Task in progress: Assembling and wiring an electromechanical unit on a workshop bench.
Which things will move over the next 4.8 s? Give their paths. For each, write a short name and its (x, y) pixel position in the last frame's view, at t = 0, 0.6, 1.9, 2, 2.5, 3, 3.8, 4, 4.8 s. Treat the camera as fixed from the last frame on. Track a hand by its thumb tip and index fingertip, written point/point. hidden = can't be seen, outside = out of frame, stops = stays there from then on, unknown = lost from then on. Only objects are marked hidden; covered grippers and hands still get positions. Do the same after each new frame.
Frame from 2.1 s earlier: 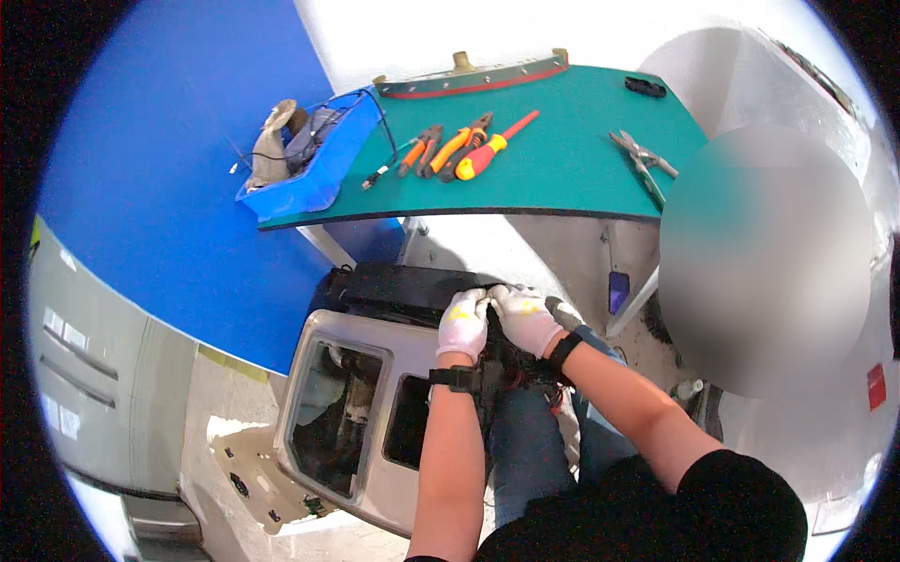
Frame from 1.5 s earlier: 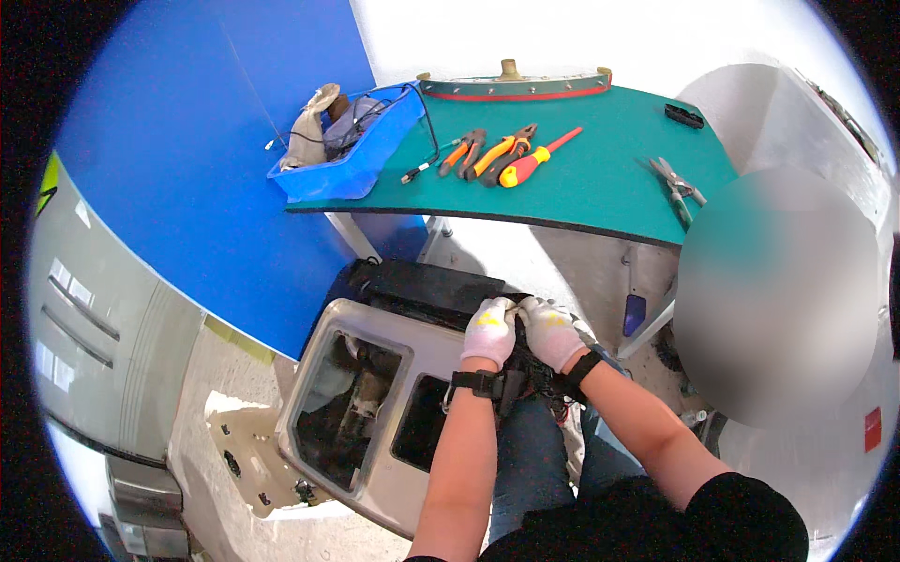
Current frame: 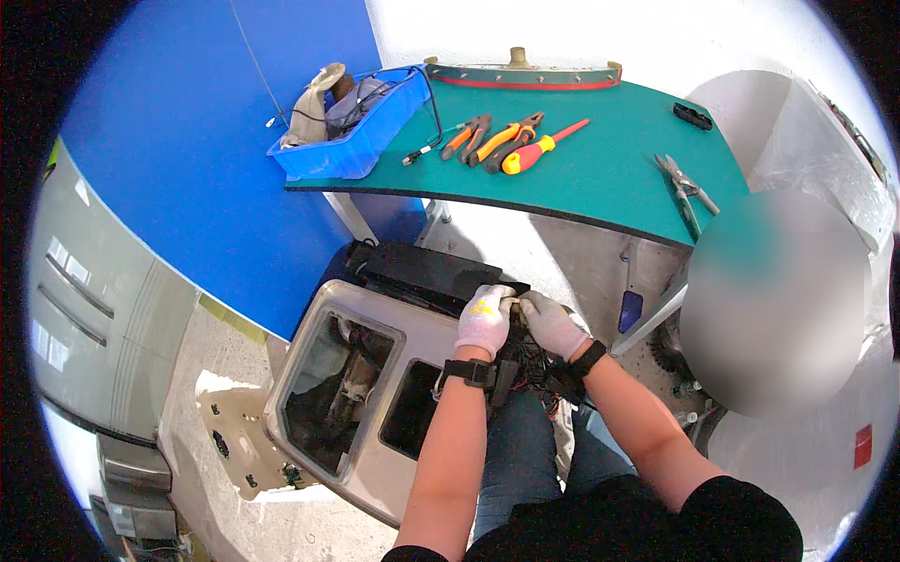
left hand: (508, 300)/(508, 292) (509, 299)/(510, 290) (509, 298)/(511, 287) (510, 299)/(513, 289) (517, 295)/(516, 290) (520, 288)/(522, 286) (572, 306)/(565, 292) (556, 437)/(543, 407) (411, 518)/(416, 517)
right hand: (524, 301)/(522, 301) (522, 305)/(511, 312) (526, 315)/(515, 311) (527, 314)/(520, 307) (526, 303)/(528, 293) (532, 313)/(542, 308) (585, 356)/(588, 346) (566, 401)/(566, 384) (437, 499)/(421, 444)

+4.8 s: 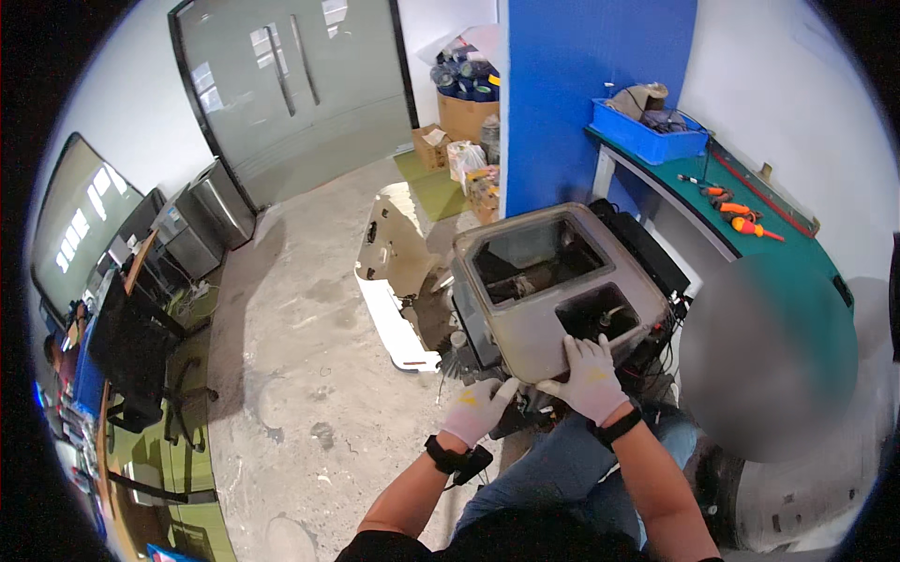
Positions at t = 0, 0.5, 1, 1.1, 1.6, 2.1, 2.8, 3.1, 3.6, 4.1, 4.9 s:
left hand: (514, 382)/(503, 393) (526, 367)/(512, 381) (530, 370)/(518, 385) (531, 370)/(519, 386) (522, 370)/(512, 376) (518, 348)/(501, 356) (518, 356)/(508, 368) (518, 367)/(507, 378) (502, 372)/(497, 388) (505, 370)/(492, 379) (608, 372)/(601, 335)
right hand: (542, 388)/(572, 337) (550, 392)/(576, 332) (558, 393)/(583, 332) (559, 392)/(583, 333) (559, 353)/(581, 349) (562, 333)/(575, 335) (562, 338)/(574, 344) (563, 346)/(575, 344) (630, 331)/(655, 303) (777, 369)/(814, 361) (692, 352)/(718, 328)

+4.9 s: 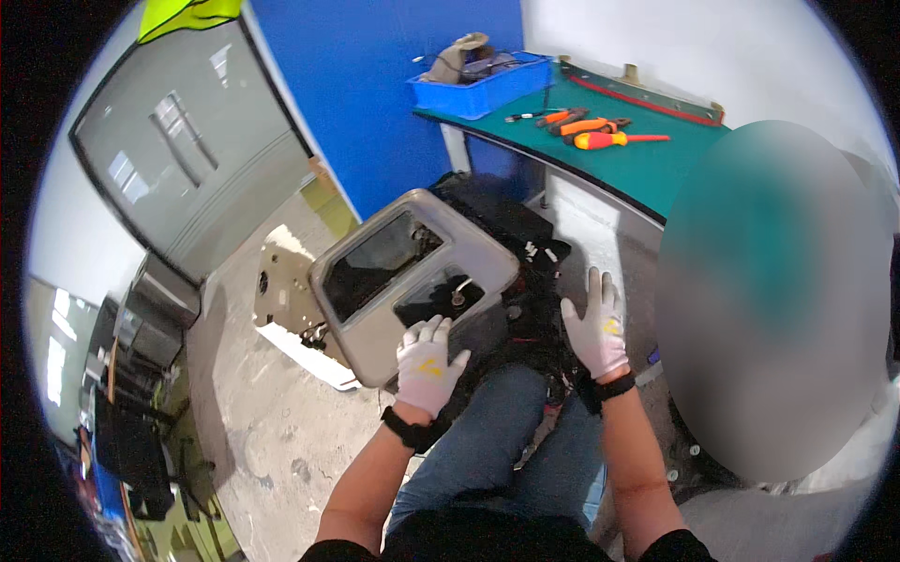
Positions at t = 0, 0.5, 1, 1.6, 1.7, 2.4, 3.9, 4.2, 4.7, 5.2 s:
bundle of black cables: (541, 330) (541, 330) (541, 330) (541, 330) (541, 330) (541, 330) (541, 330) (541, 330) (537, 359) (582, 353)
left hand: (465, 354)/(446, 320) (474, 344)/(455, 321) (489, 341)/(472, 328) (468, 337)/(449, 318) (469, 338)/(451, 316) (409, 335)/(416, 315) (437, 363)/(435, 329) (442, 359)/(440, 327) (464, 348)/(458, 323) (450, 354)/(447, 325)
right hand: (569, 305)/(597, 269) (515, 294)/(534, 254) (514, 293)/(522, 265) (578, 338)/(583, 337) (588, 337)/(590, 338) (565, 329)/(577, 333) (554, 266)/(546, 265) (538, 313)/(546, 302) (564, 297)/(572, 298) (569, 347)/(578, 347)

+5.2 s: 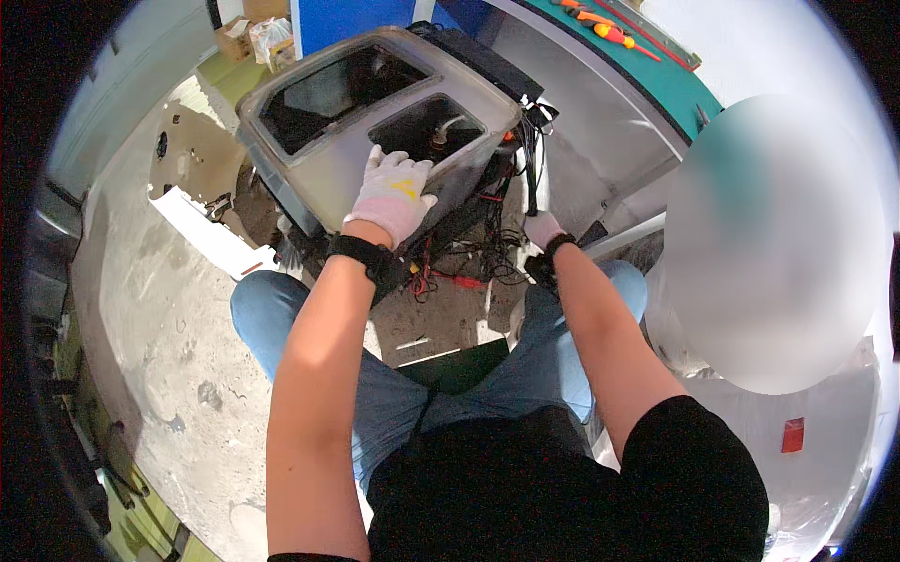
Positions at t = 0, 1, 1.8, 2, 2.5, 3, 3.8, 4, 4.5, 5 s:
bundle of black cables: (517, 225) (597, 183) (561, 213) (563, 206) (537, 193) (528, 194) (530, 213) (521, 206) (484, 220) (478, 251)
left hand: (401, 212)/(396, 178) (384, 217)/(385, 176) (501, 285)/(516, 245) (511, 262)/(510, 226) (494, 229)/(497, 225) (462, 233)/(462, 223) (476, 242)/(455, 219) (477, 241)/(448, 212) (460, 269)/(459, 263) (450, 257)/(448, 274)
right hand: (494, 221)/(501, 223) (604, 179)/(611, 168) (565, 233)/(572, 233) (558, 239)/(563, 240) (518, 278)/(525, 276) (495, 168)/(495, 177) (481, 178)/(485, 173) (459, 205)/(459, 212) (477, 258)/(476, 247) (441, 257)/(436, 273)

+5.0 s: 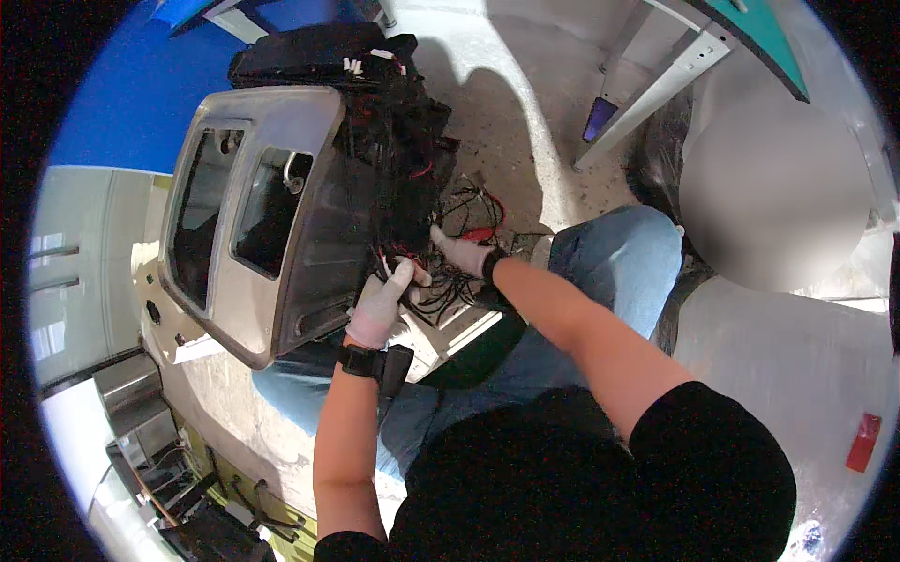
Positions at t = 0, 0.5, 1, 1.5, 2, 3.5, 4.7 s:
bundle of black cables: (429, 246) (451, 254) (471, 227) (455, 280) (407, 337) (451, 283) (384, 354)
left hand: (403, 266)/(414, 281) (416, 263)/(398, 235) (477, 256)/(445, 241) (413, 298)/(487, 270) (399, 349)/(436, 297) (470, 273)/(494, 255) (407, 459)/(368, 388)
right hand: (424, 236)/(438, 241) (478, 234)/(470, 255) (536, 230)/(497, 244) (504, 362)/(498, 313) (486, 484)/(462, 437) (475, 299)/(466, 251) (377, 306)/(358, 319)

